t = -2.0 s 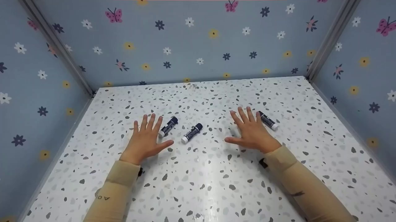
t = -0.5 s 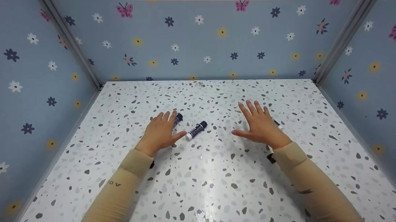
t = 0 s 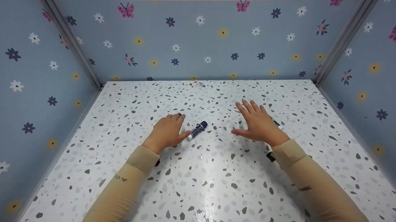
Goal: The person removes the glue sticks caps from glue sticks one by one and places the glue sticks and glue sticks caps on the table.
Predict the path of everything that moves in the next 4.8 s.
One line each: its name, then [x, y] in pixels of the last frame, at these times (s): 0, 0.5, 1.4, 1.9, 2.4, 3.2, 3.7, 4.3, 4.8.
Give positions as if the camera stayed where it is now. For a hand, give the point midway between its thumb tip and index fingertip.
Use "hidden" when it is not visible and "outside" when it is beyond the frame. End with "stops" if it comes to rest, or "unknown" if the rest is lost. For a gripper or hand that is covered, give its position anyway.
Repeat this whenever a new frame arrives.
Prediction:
navy and white glue stick: [196, 131] [196, 131] [198, 129] [199, 128] [204, 124] [212, 123] [215, 125] stops
navy glue stick cap: [204, 125] [204, 125] [204, 125] [205, 125] [211, 121] [220, 120] [224, 123] stops
left hand: [183, 120] [188, 126] [193, 131] [192, 130] [194, 124] [203, 122] stops
right hand: [230, 114] [227, 114] [224, 117] [222, 116] [220, 114] [218, 119] [217, 121] [217, 126] [217, 125]

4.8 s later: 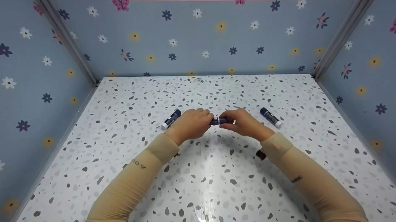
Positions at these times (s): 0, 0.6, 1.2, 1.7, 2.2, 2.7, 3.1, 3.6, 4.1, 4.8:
navy and white glue stick: [213, 122] [215, 122] [215, 123] [215, 123] [214, 124] [212, 126] [209, 126] [204, 124] [202, 121] [201, 118]
navy glue stick cap: [223, 120] [224, 121] [221, 123] [221, 123] [220, 124] [219, 125] [222, 125] [227, 122] [230, 121] [229, 126]
left hand: [204, 119] [206, 119] [205, 120] [204, 123] [203, 125] [202, 127] [199, 127] [193, 126] [193, 123] [196, 119]

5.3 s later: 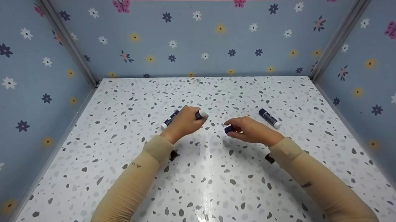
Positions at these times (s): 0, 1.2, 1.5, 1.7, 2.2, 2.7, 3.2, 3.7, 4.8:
navy and white glue stick: [199, 115] [198, 115] [199, 115] [201, 115] [201, 114] [202, 113] [202, 115] [202, 118] [203, 132]
navy glue stick cap: [229, 129] [230, 144] [231, 145] stops
left hand: [198, 117] [200, 116] [200, 115] [200, 114] [200, 113] [201, 111] [202, 112] [201, 117] [200, 132]
right hand: [222, 128] [224, 144] [225, 146] stops

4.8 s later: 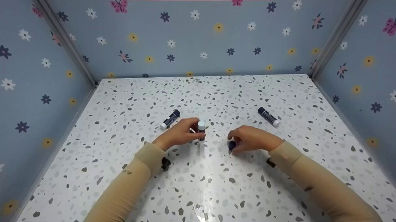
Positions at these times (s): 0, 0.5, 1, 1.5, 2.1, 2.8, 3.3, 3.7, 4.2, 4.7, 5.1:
navy and white glue stick: [202, 131] [202, 136] [202, 138] stops
left hand: [199, 131] [200, 135] [200, 138] [200, 139] [197, 138] [192, 127] [190, 119] [187, 116] [180, 111] [175, 111] [171, 112]
right hand: [226, 145] [225, 143] [225, 141] [225, 141] [226, 136] [226, 129] [227, 125] [225, 122] [223, 119] [221, 118] [219, 117]

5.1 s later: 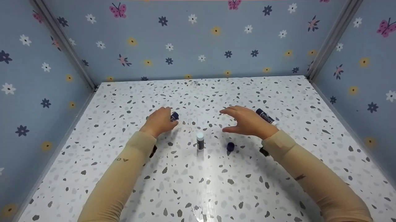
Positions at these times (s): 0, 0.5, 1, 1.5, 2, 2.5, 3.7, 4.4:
navy and white glue stick: [171, 119] [171, 120] [171, 120] [173, 117] [179, 111] [188, 107] [202, 106] [208, 108]
navy glue stick cap: [175, 116] [175, 116] [175, 116] [177, 114] [184, 107] [194, 103] [210, 103] [217, 107]
left hand: [169, 114] [167, 121] [165, 123] [166, 120] [172, 114] [181, 109] [194, 105] [200, 105]
right hand: [217, 118] [215, 118] [213, 118] [211, 114] [211, 110] [211, 107] [209, 102] [209, 106]

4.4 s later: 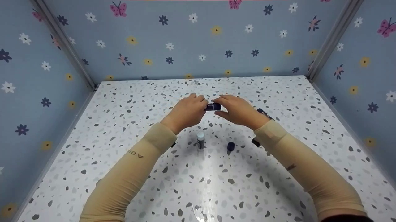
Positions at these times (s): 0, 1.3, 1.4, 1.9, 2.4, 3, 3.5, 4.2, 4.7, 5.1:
left hand: [200, 105] [199, 106] [199, 107] [199, 108] [198, 109] [200, 107] [200, 109] [199, 113] stops

